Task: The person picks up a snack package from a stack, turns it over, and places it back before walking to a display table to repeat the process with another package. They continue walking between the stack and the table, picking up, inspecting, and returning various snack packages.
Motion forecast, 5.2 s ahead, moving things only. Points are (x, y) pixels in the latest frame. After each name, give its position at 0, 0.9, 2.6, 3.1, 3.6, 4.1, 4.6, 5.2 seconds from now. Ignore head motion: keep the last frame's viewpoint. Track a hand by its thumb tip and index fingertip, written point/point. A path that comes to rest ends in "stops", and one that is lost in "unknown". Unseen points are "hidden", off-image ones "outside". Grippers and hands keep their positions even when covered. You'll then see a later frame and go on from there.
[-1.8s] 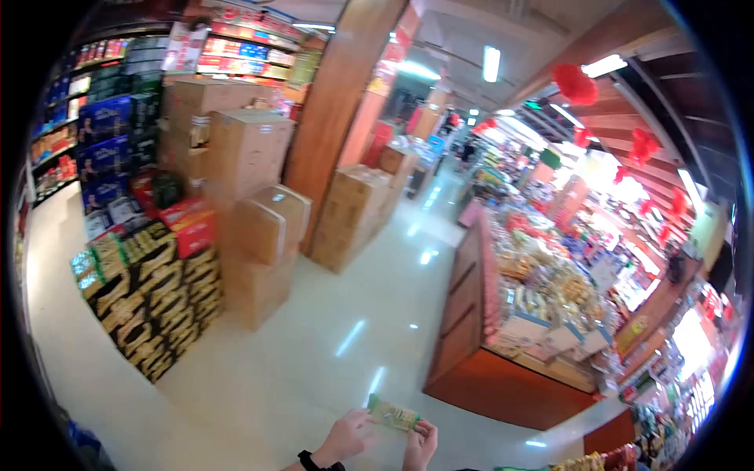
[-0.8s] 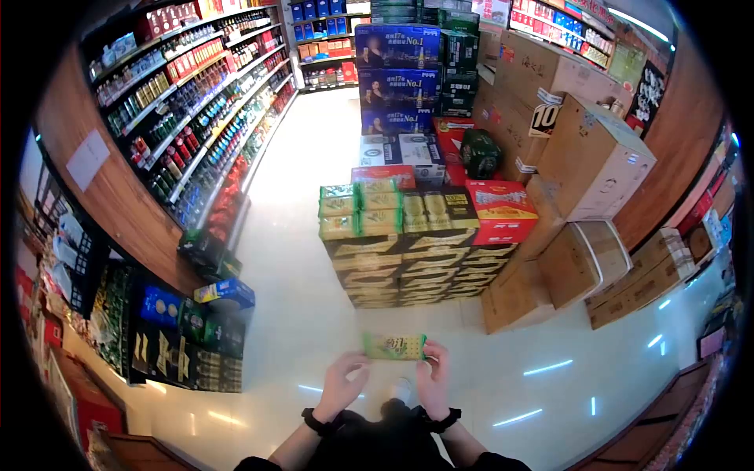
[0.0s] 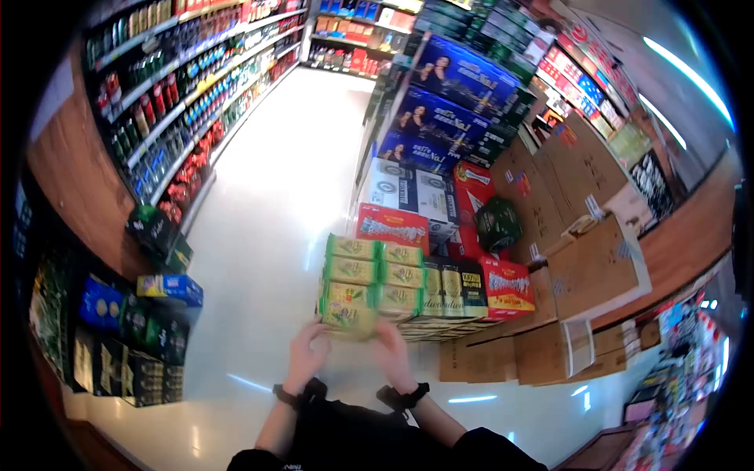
green and yellow cracker pack: (349, 318) (349, 295) hidden hidden hidden hidden hidden hidden
left hand: (324, 338)/(327, 325) (324, 327)/(323, 315) outside outside unknown
right hand: (372, 341)/(374, 325) (373, 311)/(376, 298) unknown

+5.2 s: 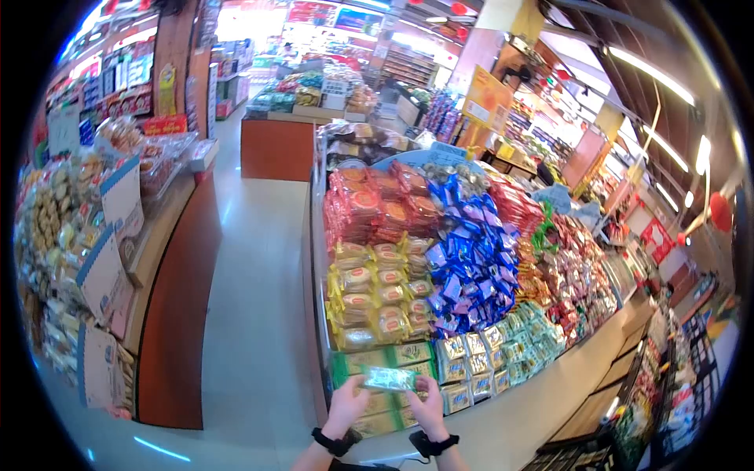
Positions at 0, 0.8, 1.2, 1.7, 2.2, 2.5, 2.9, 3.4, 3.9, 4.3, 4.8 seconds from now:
green and yellow cracker pack: (389, 378) outside hidden hidden hidden hidden hidden hidden hidden hidden hidden
left hand: (364, 389)/(361, 376) outside unknown
right hand: (407, 390)/(417, 376) outside unknown

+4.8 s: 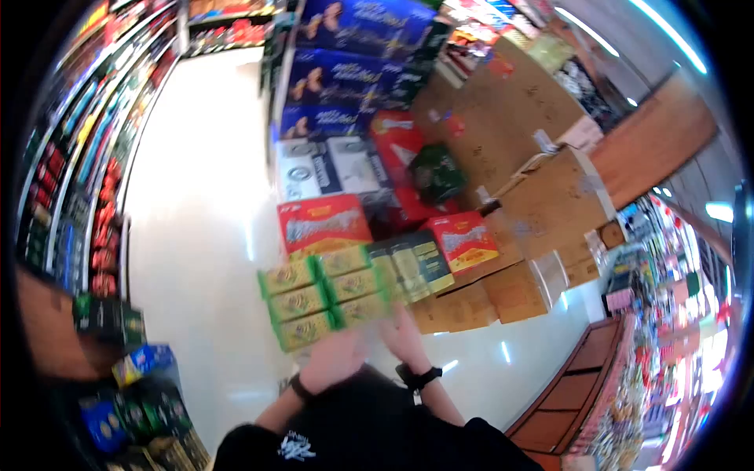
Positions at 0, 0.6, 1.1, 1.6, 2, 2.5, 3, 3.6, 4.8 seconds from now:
left hand: (365, 349)/(360, 335) (412, 412)/(408, 398) (451, 469)/(452, 462) outside outside outside outside outside outside
right hand: (379, 322)/(390, 300) (399, 405)/(405, 392) outside unknown

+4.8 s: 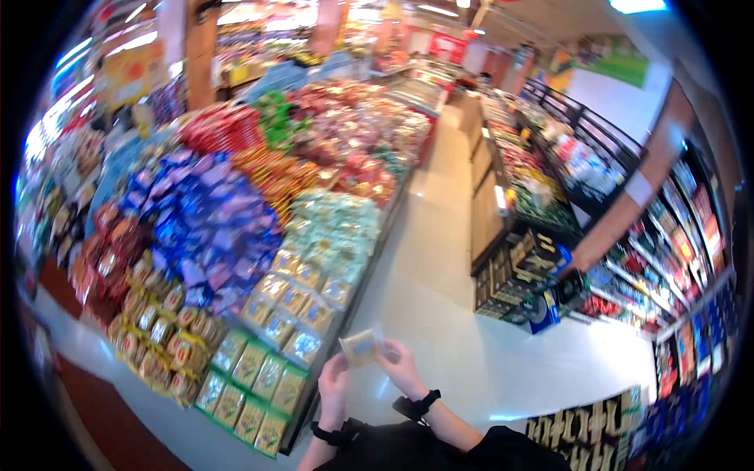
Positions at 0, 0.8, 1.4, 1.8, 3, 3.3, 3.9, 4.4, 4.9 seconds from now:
small gold biscuit pack with blue label: (360, 346) (546, 428) (584, 452) (604, 461) (631, 443) stops
left hand: (348, 369)/(346, 353) (545, 422)/(544, 417) (584, 442)/(584, 440) (605, 455)/(606, 453) (632, 444)/(633, 442) (631, 442)/(630, 439) (630, 444)/(631, 440) (618, 450)/(615, 452) (584, 425)/(582, 423)
right hand: (376, 353)/(377, 339) (548, 436)/(551, 430) (582, 457)/(585, 458) (598, 468)/(600, 469) (627, 448)/(624, 447) (629, 444)/(627, 442) (623, 446)/(619, 448) (623, 452)/(620, 450) (605, 424)/(601, 426)

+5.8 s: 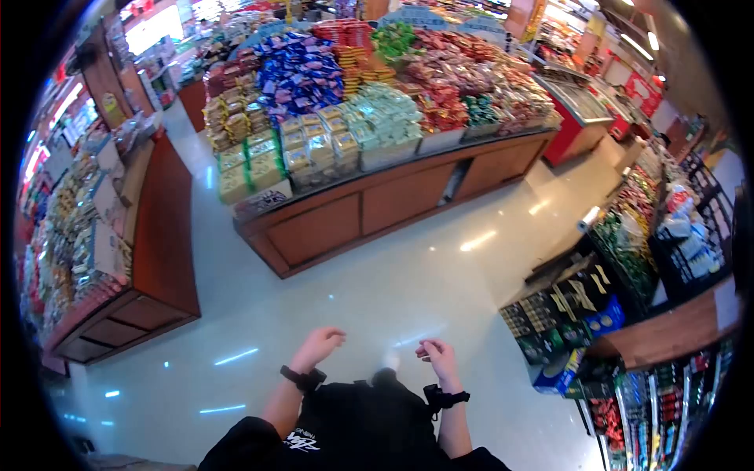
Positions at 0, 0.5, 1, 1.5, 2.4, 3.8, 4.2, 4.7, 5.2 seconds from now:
small gold biscuit pack with blue label: (320, 147) (320, 147) (320, 147) (320, 147) (317, 139) (309, 397) outside outside outside
left hand: (337, 334)/(343, 332) (318, 284)/(324, 281) (285, 216)/(290, 213) (290, 184)/(292, 180) (305, 135)/(307, 137) (306, 370)/(314, 380) (321, 466)/outside outside outside
right hand: (426, 340)/(420, 339) (385, 271)/(381, 274) (340, 201)/(339, 204) (331, 159)/(329, 157) (323, 137)/(328, 134) (300, 414)/(306, 410) outside outside outside

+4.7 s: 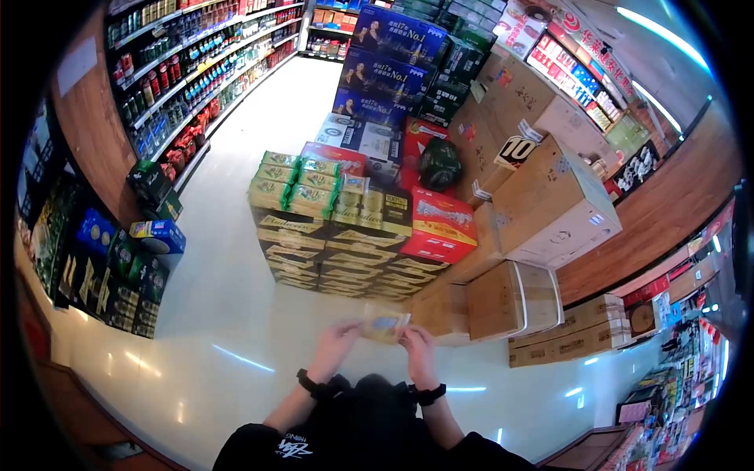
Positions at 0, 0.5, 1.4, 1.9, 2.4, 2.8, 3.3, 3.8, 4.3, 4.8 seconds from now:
small gold biscuit pack with blue label: (384, 324) (377, 234) (356, 183) (355, 185) (355, 185) hidden hidden hidden hidden hidden
left hand: (357, 327)/(361, 320) (360, 243)/(358, 231) (363, 188)/(353, 179) (358, 191)/(358, 186) (254, 375)/(252, 364) outside outside outside unknown
right hand: (407, 331)/(401, 327) (393, 246)/(389, 240) (365, 192)/(362, 191) (358, 192)/(357, 194) (289, 311)/(294, 313) (240, 410)/(241, 408) outside outside unknown

